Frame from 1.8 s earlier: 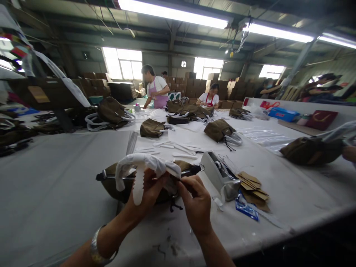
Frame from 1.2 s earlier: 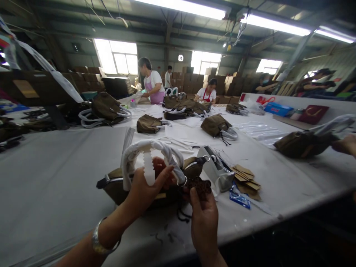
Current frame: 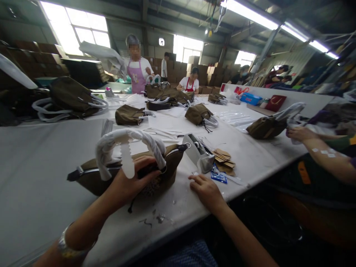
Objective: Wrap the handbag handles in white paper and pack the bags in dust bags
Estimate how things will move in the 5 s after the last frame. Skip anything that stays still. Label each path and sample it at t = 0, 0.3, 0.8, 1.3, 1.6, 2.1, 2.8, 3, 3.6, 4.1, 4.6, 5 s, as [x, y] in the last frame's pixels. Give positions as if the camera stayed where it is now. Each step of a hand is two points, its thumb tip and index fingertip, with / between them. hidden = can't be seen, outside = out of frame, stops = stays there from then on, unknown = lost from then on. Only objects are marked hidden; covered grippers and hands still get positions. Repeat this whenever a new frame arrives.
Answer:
olive-brown handbag with wrapped handles: [127, 177] [126, 177] [127, 172] [130, 169] [131, 168] [132, 169] [134, 169] [133, 168] [134, 169] [134, 169] [133, 168] [134, 172]
small white paper scrap: [195, 176] [195, 177] [187, 183] hidden hidden hidden hidden hidden hidden hidden hidden [178, 198]
left hand: [162, 171]/[160, 165] [161, 171]/[161, 164] [158, 173]/[158, 173] [161, 182]/[166, 184] [164, 184]/[167, 184] [164, 188]/[165, 188] [155, 182]/[155, 172] [155, 180]/[155, 172] [156, 180]/[156, 171] [155, 180]/[157, 173] [152, 171]/[154, 168] [151, 175]/[144, 174]
right hand: [194, 185]/[190, 189] [197, 185]/[192, 181] [190, 186]/[186, 186] [201, 167]/[200, 164] [170, 190]/[168, 178] [171, 188]/[166, 185] [183, 184]/[182, 186] [181, 185]/[179, 187] [171, 186]/[168, 188] [167, 188]/[164, 189] [167, 182]/[163, 182] [183, 188]/[180, 188]

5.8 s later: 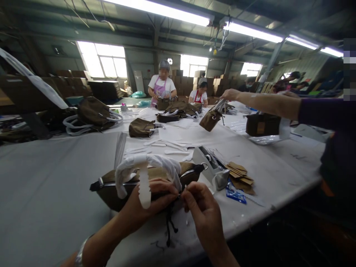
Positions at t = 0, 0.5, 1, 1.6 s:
right hand: [186, 193]/[185, 189] [182, 194]/[180, 190] stops

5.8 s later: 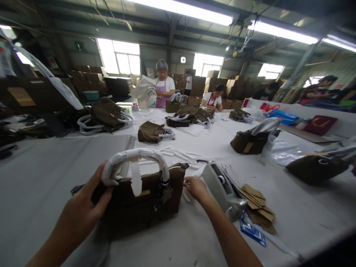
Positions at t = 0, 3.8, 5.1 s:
olive-brown handbag with wrapped handles: [140, 202] [137, 210] [142, 216]
left hand: [113, 186]/[104, 162] [110, 185]/[107, 172] [159, 214]/[159, 193]

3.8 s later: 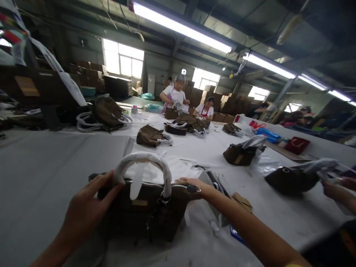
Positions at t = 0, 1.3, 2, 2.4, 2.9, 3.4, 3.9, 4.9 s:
olive-brown handbag with wrapped handles: [144, 208] [152, 222] [153, 201] [154, 211] [155, 218] [152, 220] [149, 220] [149, 236]
white wrapping paper sheet: hidden hidden hidden hidden hidden [191, 185] [199, 210] outside
left hand: [121, 182]/[117, 170] [167, 211]/[164, 192] [165, 194]/[166, 183] [161, 198]/[163, 193] [165, 210]/[168, 204] [171, 219]/[164, 205] [170, 215]/[165, 200] [171, 221]/[172, 217]

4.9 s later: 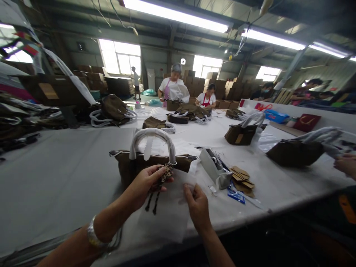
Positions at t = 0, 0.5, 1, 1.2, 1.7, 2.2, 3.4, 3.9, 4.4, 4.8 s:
white wrapping paper sheet: [170, 204] [168, 196] [165, 200] [167, 197] [168, 196] [165, 181] [155, 200] [157, 197] [160, 192] [159, 195]
piece of clear tape: hidden hidden hidden hidden hidden hidden hidden hidden [230, 172] [231, 185]
left hand: [169, 169]/[171, 171] [171, 181]/[171, 185] [150, 178]/[153, 175] [168, 182]/[170, 178] [166, 180]/[167, 172] [163, 179]/[161, 164] [167, 180]/[168, 179] [170, 181]/[167, 179] [168, 180]/[164, 180] [170, 183]/[166, 179]
right hand: [184, 186]/[181, 186] [176, 174]/[174, 174] [172, 174]/[172, 168] [170, 174]/[170, 169] [175, 178]/[174, 171] [167, 176]/[170, 185] [171, 176]/[171, 186] [223, 166]/[225, 170] [235, 168]/[232, 172] [233, 180]/[232, 184]

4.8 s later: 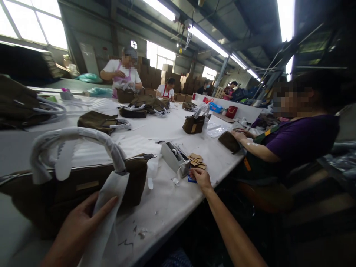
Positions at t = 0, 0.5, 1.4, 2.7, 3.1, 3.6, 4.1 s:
white wrapping paper sheet: [105, 219] [102, 226] [98, 229] [110, 220] [104, 222] stops
piece of clear tape: [189, 172] [160, 189] [123, 193] hidden hidden hidden hidden
piece of clear tape: hidden hidden hidden hidden hidden [184, 162] [188, 174]
left hand: [120, 198]/[116, 192] [116, 195]/[117, 191] [112, 198]/[117, 200] [110, 227]/[108, 214] [101, 229]/[98, 216] [102, 227]/[100, 215] [102, 226]/[102, 214]
right hand: [191, 167]/[190, 171] [162, 191]/[157, 193] [124, 184]/[124, 199] [115, 222]/[114, 225] [181, 154]/[183, 158] [187, 156]/[187, 158] [187, 172]/[188, 173]

